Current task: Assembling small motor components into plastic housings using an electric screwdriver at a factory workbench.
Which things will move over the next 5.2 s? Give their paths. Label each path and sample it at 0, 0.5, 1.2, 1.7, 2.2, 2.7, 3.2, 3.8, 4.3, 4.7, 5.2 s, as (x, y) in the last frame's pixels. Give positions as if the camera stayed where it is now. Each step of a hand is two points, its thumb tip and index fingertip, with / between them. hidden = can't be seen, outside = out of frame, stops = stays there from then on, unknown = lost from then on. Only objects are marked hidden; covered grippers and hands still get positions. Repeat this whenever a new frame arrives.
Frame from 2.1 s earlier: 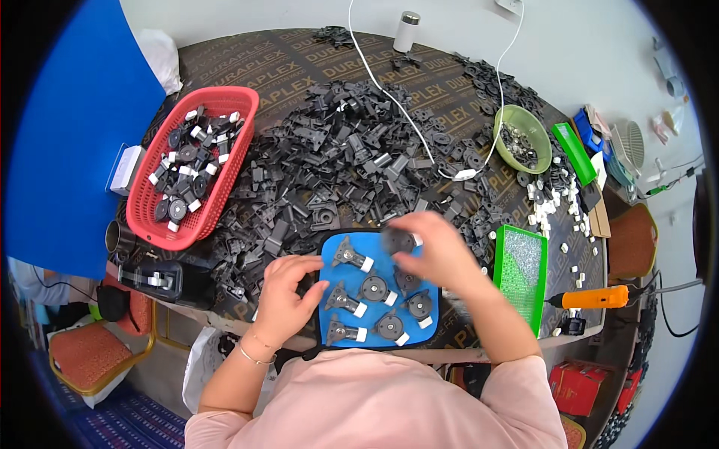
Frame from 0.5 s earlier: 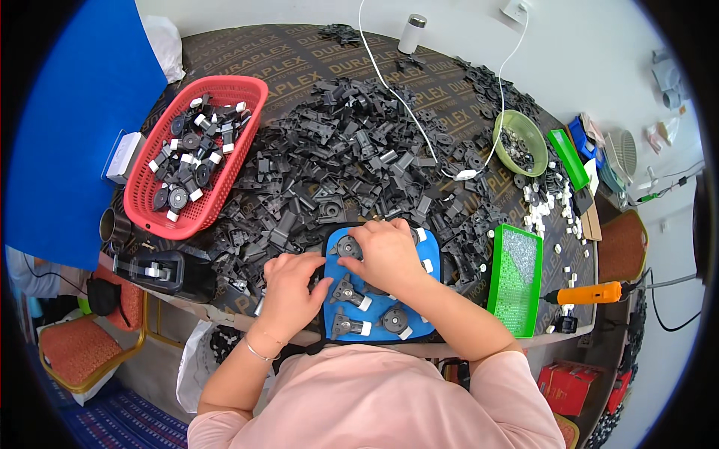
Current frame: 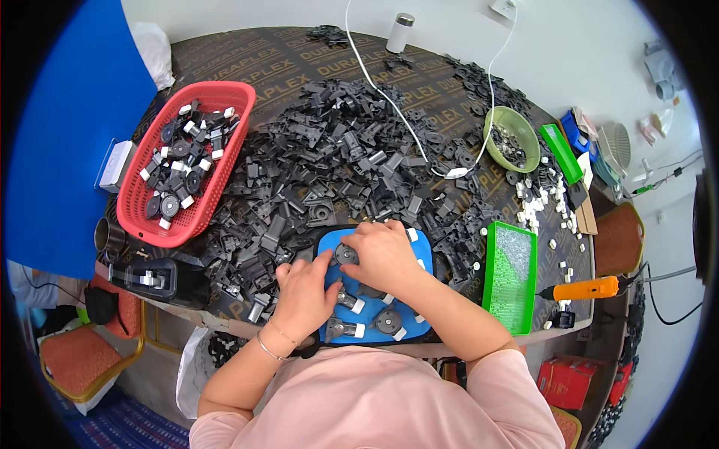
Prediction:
round black plastic cover: hidden hidden (437, 161) (350, 256) (331, 296) (334, 291) (340, 295) stops
left hand: (334, 287)/(328, 254) (320, 284)/(317, 258) (301, 282)/(295, 259) (333, 276)/(335, 266) (325, 290)/(323, 287) (328, 282)/(324, 279) (306, 282)/(299, 271) (323, 309)/(324, 291) (310, 311)/(309, 292) (307, 297)/(305, 275) (302, 295)/(296, 273)
right hand: (350, 270)/(351, 242) (468, 185)/(470, 179) (432, 165)/(436, 160) (376, 273)/(371, 270) (350, 309)/(351, 272) (337, 300)/(338, 271) (346, 307)/(342, 278) (349, 309)/(338, 284) (441, 221)/(442, 201) (472, 206)/(478, 202) (498, 182)/(510, 171)

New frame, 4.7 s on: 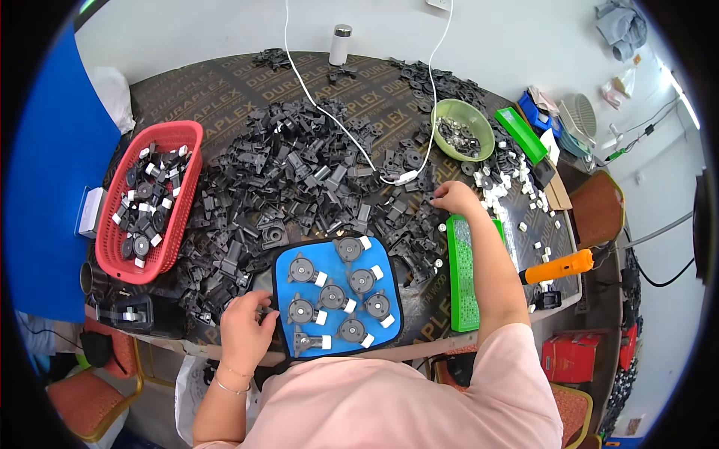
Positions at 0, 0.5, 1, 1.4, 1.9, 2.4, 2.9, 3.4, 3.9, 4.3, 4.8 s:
orange electric screwdriver: (556, 268) (556, 268) (556, 268) (556, 268) (556, 268) (556, 268) (556, 268) (559, 257) (549, 276) (533, 280) (529, 279)
round black plastic cover: (469, 168) (464, 169) (439, 195) (305, 346) (301, 344) (304, 343) (317, 340) stops
black motor housing with white tip: (377, 305) (377, 305) (377, 305) (377, 305) (377, 305) (377, 305) (377, 305) (377, 305) (377, 305) (388, 310) (399, 309)
left hand: (273, 316)/(267, 295) (268, 315)/(258, 295) (273, 328)/(262, 305) (293, 362)/(287, 335) (291, 362)/(290, 336) (297, 363)/(294, 333) (304, 365)/(303, 335) (345, 351)/(346, 322) (365, 317)/(364, 292) (374, 321)/(374, 300) (384, 321)/(390, 298)
right hand: (430, 203)/(437, 198) (456, 174)/(467, 162) (434, 208)/(443, 185) (314, 364)/(317, 329) (306, 362)/(317, 327) (316, 355)/(313, 329) (352, 347)/(349, 323) (550, 256)/(566, 240) (545, 267)/(554, 249) (517, 271)/(533, 258) (513, 269)/(528, 258)

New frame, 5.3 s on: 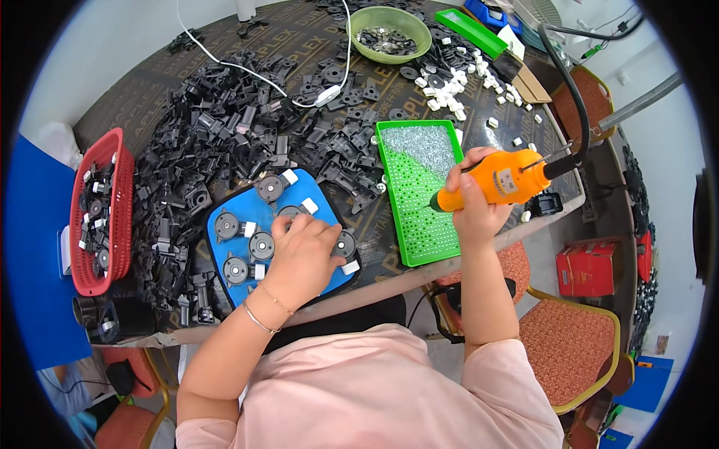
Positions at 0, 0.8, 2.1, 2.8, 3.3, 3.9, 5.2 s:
orange electric screwdriver: (494, 183) (492, 206) (478, 201) (468, 207) (411, 240) (419, 233) (440, 286)
left hand: (337, 261)/(338, 232) (341, 258)/(340, 231) (341, 259)/(340, 232) (338, 259)/(339, 230) (341, 259)/(340, 231) (347, 261)/(345, 231) (346, 262)/(338, 255)
right hand: (462, 174)/(478, 155) (479, 197)/(487, 165) (451, 197)/(463, 171) (439, 203)/(450, 181) (354, 253)/(371, 213) (390, 244)/(400, 199) (424, 281)/(430, 220)

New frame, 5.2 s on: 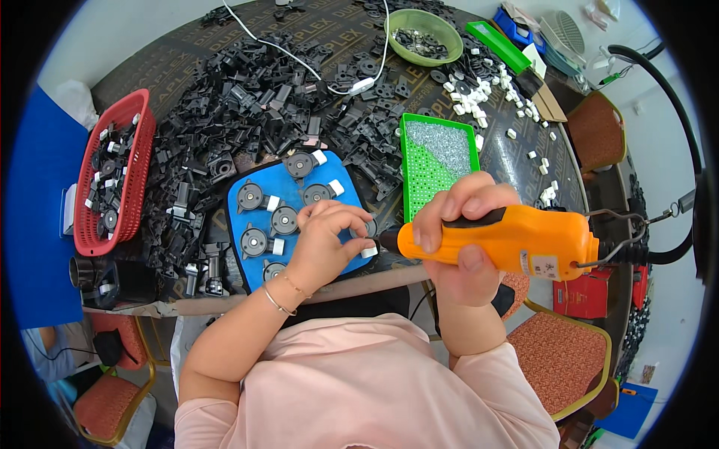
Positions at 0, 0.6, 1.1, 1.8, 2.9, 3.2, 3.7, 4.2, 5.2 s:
orange electric screwdriver: (500, 240) (459, 219) (437, 216) (505, 217) (501, 223) (454, 209) (452, 197) (518, 196) (514, 199)
left hand: (365, 247)/(359, 239) (361, 249)/(365, 215) (359, 245)/(362, 218) (366, 258)/(379, 224) (369, 255)/(371, 223) (372, 255)/(372, 225) (372, 252)/(370, 227) (326, 216)/(313, 189) (340, 221)/(338, 197)
right hand: (467, 251)/(470, 202) (393, 225)/(415, 193) (376, 232)/(388, 198) (461, 211)/(483, 192) (446, 219)/(466, 195) (385, 214)/(409, 190) (381, 211)/(404, 184) (482, 188)/(503, 173) (479, 188)/(499, 173)

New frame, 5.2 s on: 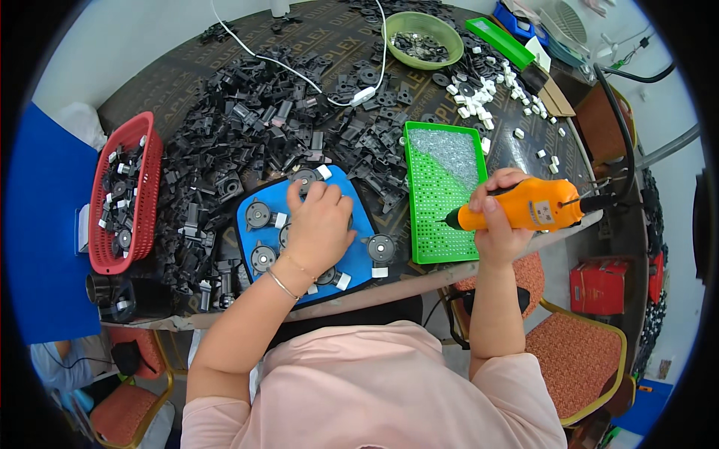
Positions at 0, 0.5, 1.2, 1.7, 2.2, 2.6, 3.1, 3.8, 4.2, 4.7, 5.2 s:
orange electric screwdriver: (520, 208) (517, 206) (520, 207) (522, 207) (519, 205) (517, 203) (519, 202) (504, 201) (433, 189) (500, 188) (508, 195)
black motor housing with white tip: (323, 211) (323, 211) (323, 214) (326, 214) (331, 216) (352, 225) stops
left hand: (349, 233)/(345, 210) (315, 225)/(328, 173) (334, 232)/(315, 206) (335, 233)/(320, 206) (334, 234)/(325, 206) (354, 244)/(347, 215) (356, 245)/(351, 215) stops

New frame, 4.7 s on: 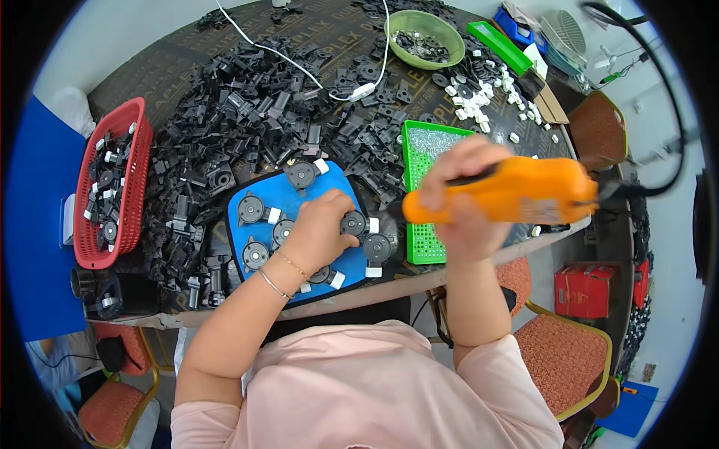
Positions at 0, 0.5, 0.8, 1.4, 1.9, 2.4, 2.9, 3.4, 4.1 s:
orange electric screwdriver: (506, 193) (506, 199) (505, 198) (449, 189) (406, 176) (513, 185) (503, 184) (507, 203) (400, 195)
left hand: (354, 245)/(352, 216) (350, 244)/(349, 213) (350, 244)/(348, 214) (352, 244)/(351, 213) (354, 238)/(356, 206) (350, 244)/(348, 214) (350, 244)/(347, 213) (350, 242)/(350, 212) (357, 230)/(358, 207)
right hand: (433, 197)/(457, 167) (469, 190)/(487, 176) (467, 190)/(484, 176) (375, 196)/(398, 169) (339, 198)/(354, 171) (471, 179)/(489, 161) (462, 175)/(479, 162) (450, 200)/(470, 176) (336, 219)/(348, 191)

